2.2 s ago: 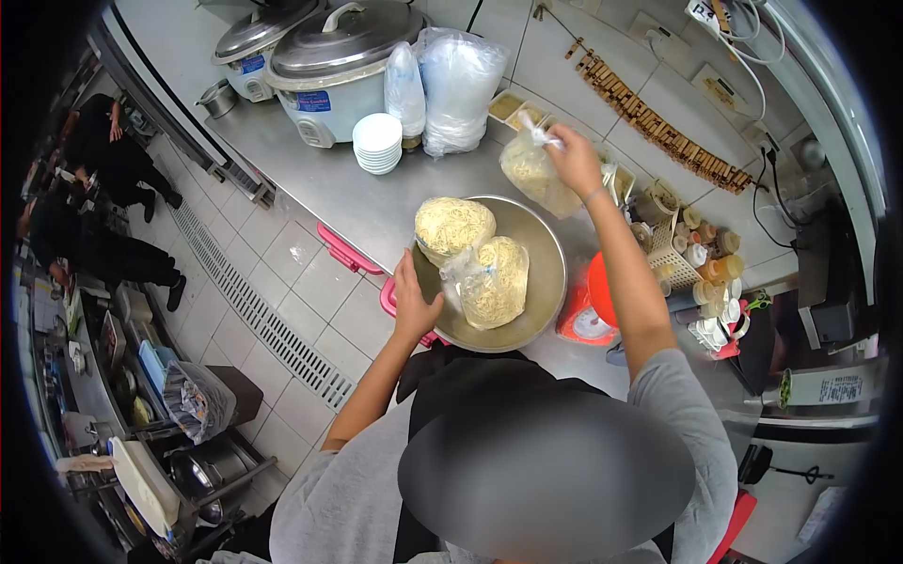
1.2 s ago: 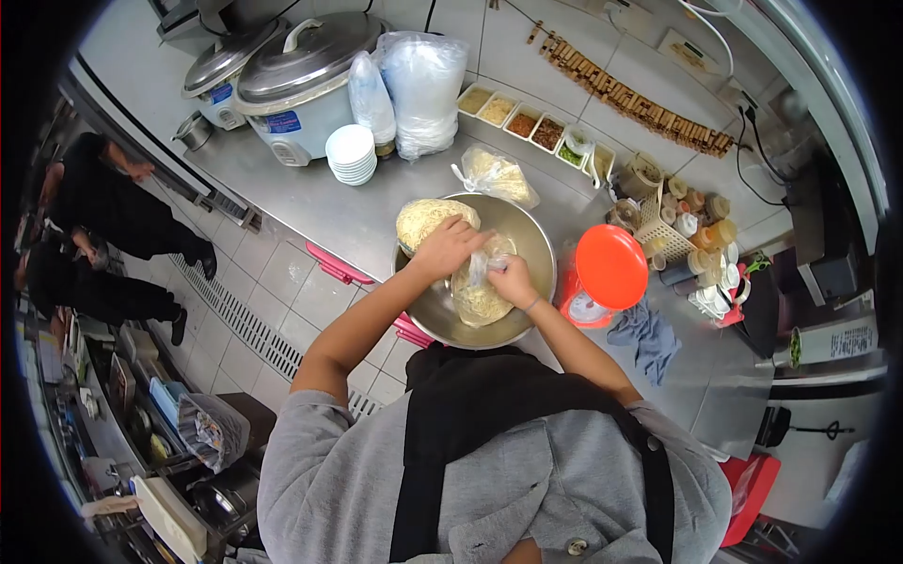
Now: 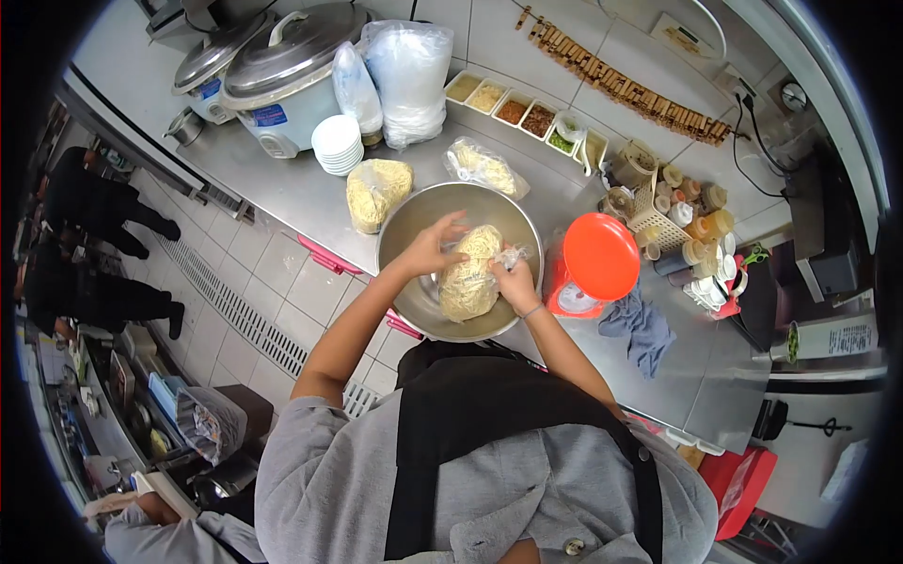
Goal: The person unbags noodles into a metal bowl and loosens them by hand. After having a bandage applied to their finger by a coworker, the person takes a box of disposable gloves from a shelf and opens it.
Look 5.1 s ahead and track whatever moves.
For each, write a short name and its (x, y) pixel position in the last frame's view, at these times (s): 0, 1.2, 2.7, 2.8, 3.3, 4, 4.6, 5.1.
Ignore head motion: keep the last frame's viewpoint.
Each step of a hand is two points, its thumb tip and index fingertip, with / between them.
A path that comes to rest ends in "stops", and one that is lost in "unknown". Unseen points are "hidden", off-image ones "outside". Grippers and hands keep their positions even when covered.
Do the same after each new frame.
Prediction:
clear plastic noodle bag: (471, 275) (482, 290) (493, 281) (490, 278) (482, 273) (477, 284) (494, 255) (493, 248)
clump of yellow noodles: (468, 278) (481, 297) (496, 289) (492, 281) (483, 274) (475, 291) (493, 259) (495, 248)
left hand: (466, 256)/(463, 207) (473, 243)/(481, 217) (459, 252)/(466, 222) (448, 255)/(459, 223) (433, 268)/(439, 239) (489, 230)/(499, 192) (499, 208)/(505, 185) (487, 200)/(486, 182)
right hand: (488, 260)/(495, 239) (472, 269)/(472, 252) (486, 250)/(493, 239) (489, 257)/(494, 240) (502, 265)/(497, 236) (482, 254)/(496, 242) (497, 271)/(501, 271) (504, 297)/(507, 293)

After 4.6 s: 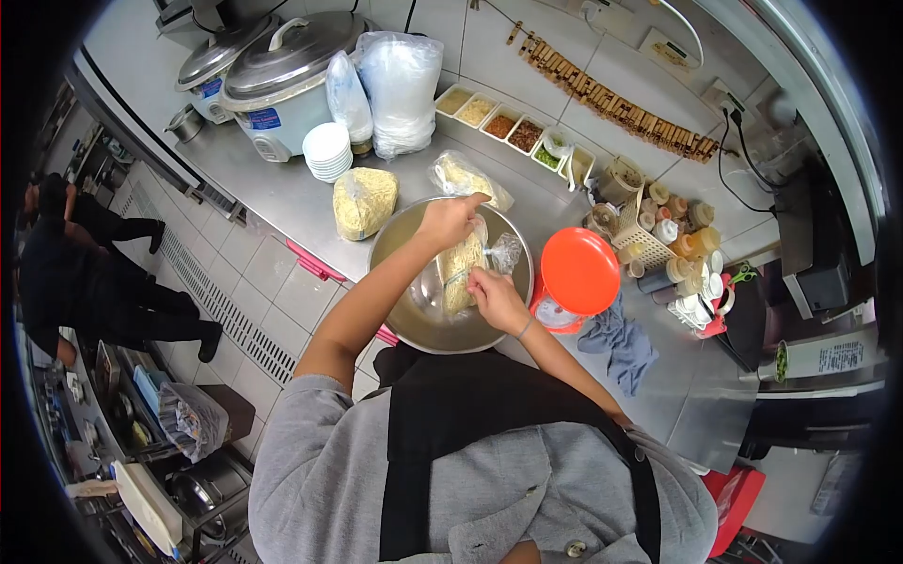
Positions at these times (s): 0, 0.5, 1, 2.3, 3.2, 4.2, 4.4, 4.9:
clear plastic noodle bag: (463, 262) (464, 257) (462, 260) (452, 276) (452, 296) (451, 311) (433, 285) (447, 271)
clump of yellow noodles: (460, 265) (464, 257) (462, 260) (452, 279) (452, 299) (452, 317) (434, 291) (450, 279)
left hand: (478, 219)/(485, 197) (467, 212)/(467, 194) (454, 224)/(436, 209) (455, 242)/(445, 211) (446, 244)/(450, 232) (454, 222)/(450, 218) (449, 224)/(447, 219) (423, 241)/(421, 237)
right hand: (473, 282)/(477, 281) (478, 308)/(481, 303) (473, 272)/(485, 265) (470, 249)/(471, 251) (451, 269)/(459, 245) (463, 240)/(464, 244) (461, 239)/(461, 241) (439, 247)/(445, 234)

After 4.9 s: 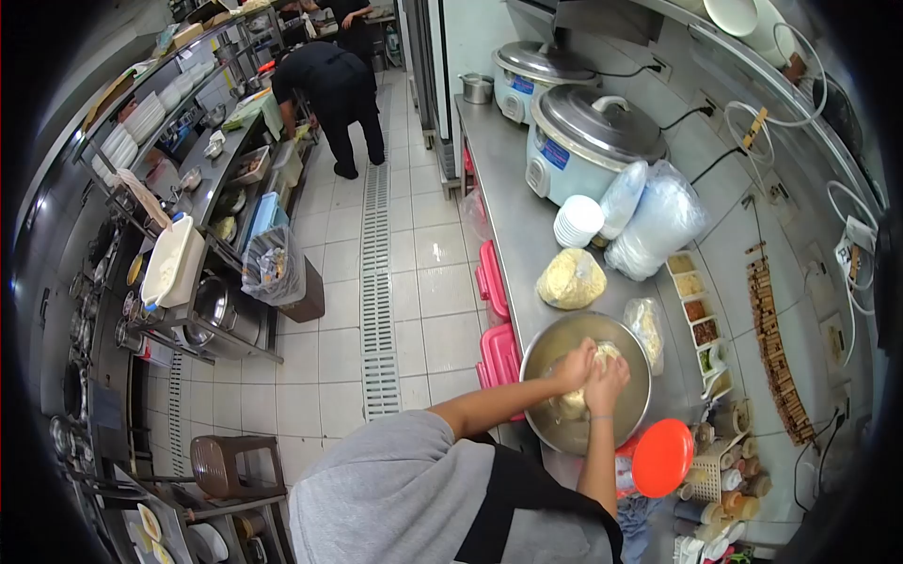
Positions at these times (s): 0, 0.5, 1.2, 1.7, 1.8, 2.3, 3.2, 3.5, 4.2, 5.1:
clear plastic noodle bag: (588, 381) (585, 385) (577, 391) (575, 370) (574, 370) (587, 371) (606, 371) (601, 372) (638, 313) (641, 272)
clump of yellow noodles: (584, 388) (584, 387) (571, 389) (569, 369) (568, 370) (577, 381) (588, 378) (588, 380) (589, 378) (581, 390)
left hand: (593, 347)/(594, 343) (602, 352)/(601, 350) (632, 350)/(634, 354) (640, 327)/(639, 330) (637, 332)/(638, 327) (602, 343)/(609, 334) (632, 333)/(635, 340) (642, 328)/(645, 336) (661, 241)/(663, 249) (552, 403)/(613, 371)
right hand: (599, 360)/(609, 356) (617, 359)/(618, 359) (651, 364)/(636, 371) (600, 359)/(602, 361) (608, 360)/(605, 363) (626, 354)/(612, 363) (647, 347)/(637, 352) (650, 343)/(639, 346) (630, 365)/(652, 365) (549, 410)/(599, 385)

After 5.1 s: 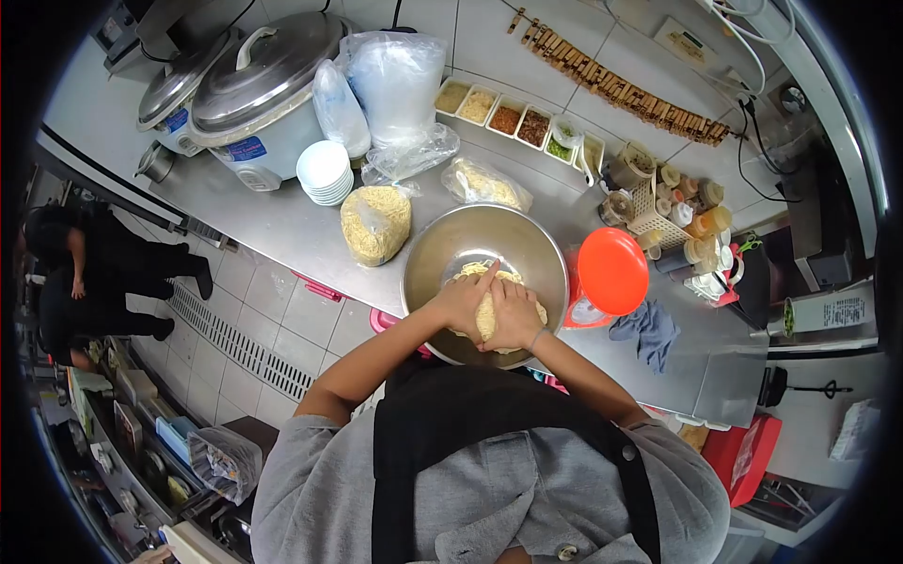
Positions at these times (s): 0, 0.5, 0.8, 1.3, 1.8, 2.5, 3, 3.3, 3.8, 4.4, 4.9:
clump of yellow noodles: (488, 307) (487, 310) (486, 304) (489, 306) (495, 300) (500, 301) (492, 293) (484, 289) (489, 296) stops
small clear plastic scrap: hidden (487, 263) (457, 230) hidden hidden hidden hidden hidden hidden hidden hidden
left hand: (480, 342)/(493, 259) (494, 274)/(490, 236) (476, 237)/(472, 222) (410, 157)/(410, 135) (480, 337)/(505, 264) (489, 314)/(509, 255) (468, 315)/(489, 247) (494, 326)/(524, 260) (511, 281)/(513, 247) (438, 177)/(432, 155) (495, 314)/(513, 256)
right hand: (484, 344)/(496, 279) (484, 348)/(479, 283) (477, 339)/(479, 280) (485, 350)/(495, 282) (486, 335)/(504, 276) (489, 319)/(500, 281) (500, 330)/(523, 265) (503, 320)/(518, 273) (494, 326)/(512, 266) (502, 321)/(522, 277) (491, 326)/(512, 276)

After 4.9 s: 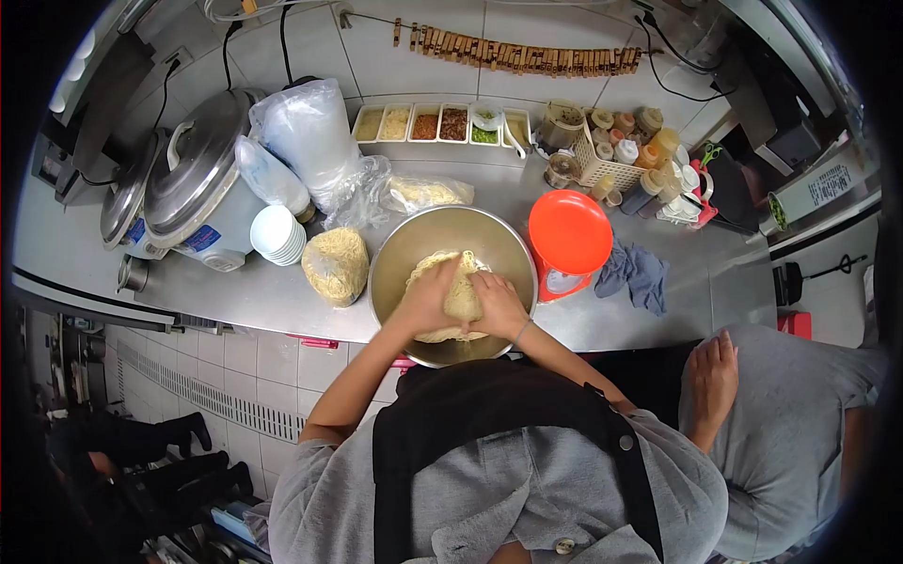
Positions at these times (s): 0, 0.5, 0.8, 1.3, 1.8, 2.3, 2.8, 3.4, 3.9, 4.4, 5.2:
clump of yellow noodles: (453, 295) (450, 294) (448, 294) (455, 295) (464, 297) (465, 298) (452, 300) (466, 287) (476, 291) (464, 285) (464, 285)
blue-gray cloth: (643, 279) (643, 279) (643, 279) (643, 279) (643, 279) (643, 279) (643, 279) (643, 279) (640, 290) (629, 301) (670, 331)
left hand: (464, 313)/(460, 253) (463, 321)/(464, 265) (459, 312)/(467, 260) (458, 321)/(463, 277) (466, 323)/(473, 269) (451, 337)/(454, 262) (451, 297)/(438, 251) (473, 326)/(465, 262) (476, 298)/(462, 240) (605, 309)/(621, 248) (612, 330)/(616, 316)
right hand: (468, 325)/(472, 271) (466, 321)/(470, 278) (463, 315)/(474, 286) (464, 321)/(469, 287) (477, 322)/(468, 283) (478, 338)/(477, 272) (481, 317)/(482, 262) (559, 297)/(554, 291) (627, 273)/(643, 271) (670, 301)/(650, 272) (705, 325)/(691, 306)

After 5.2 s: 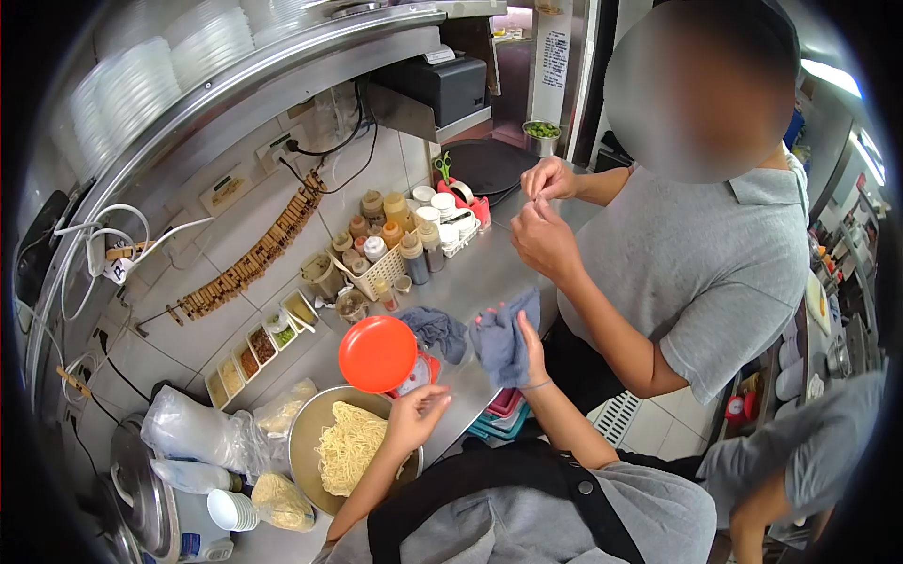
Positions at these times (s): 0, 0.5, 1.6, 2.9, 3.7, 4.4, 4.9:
blue-gray cloth: (504, 340) (448, 412) (464, 345) (464, 357) (454, 332) (445, 307) (446, 312)
left hand: (444, 398)/(442, 383) (425, 447)/(420, 436) (398, 399)/(371, 355) (421, 308)/(446, 287) (418, 294)/(427, 280) (419, 298)/(437, 271) (426, 301)/(436, 273)
right hand: (515, 310)/(491, 311) (436, 401)/(431, 385) (451, 350)/(467, 333) (494, 349)/(483, 323) (457, 301)/(460, 299) (448, 273)/(444, 265) (446, 279)/(444, 271)

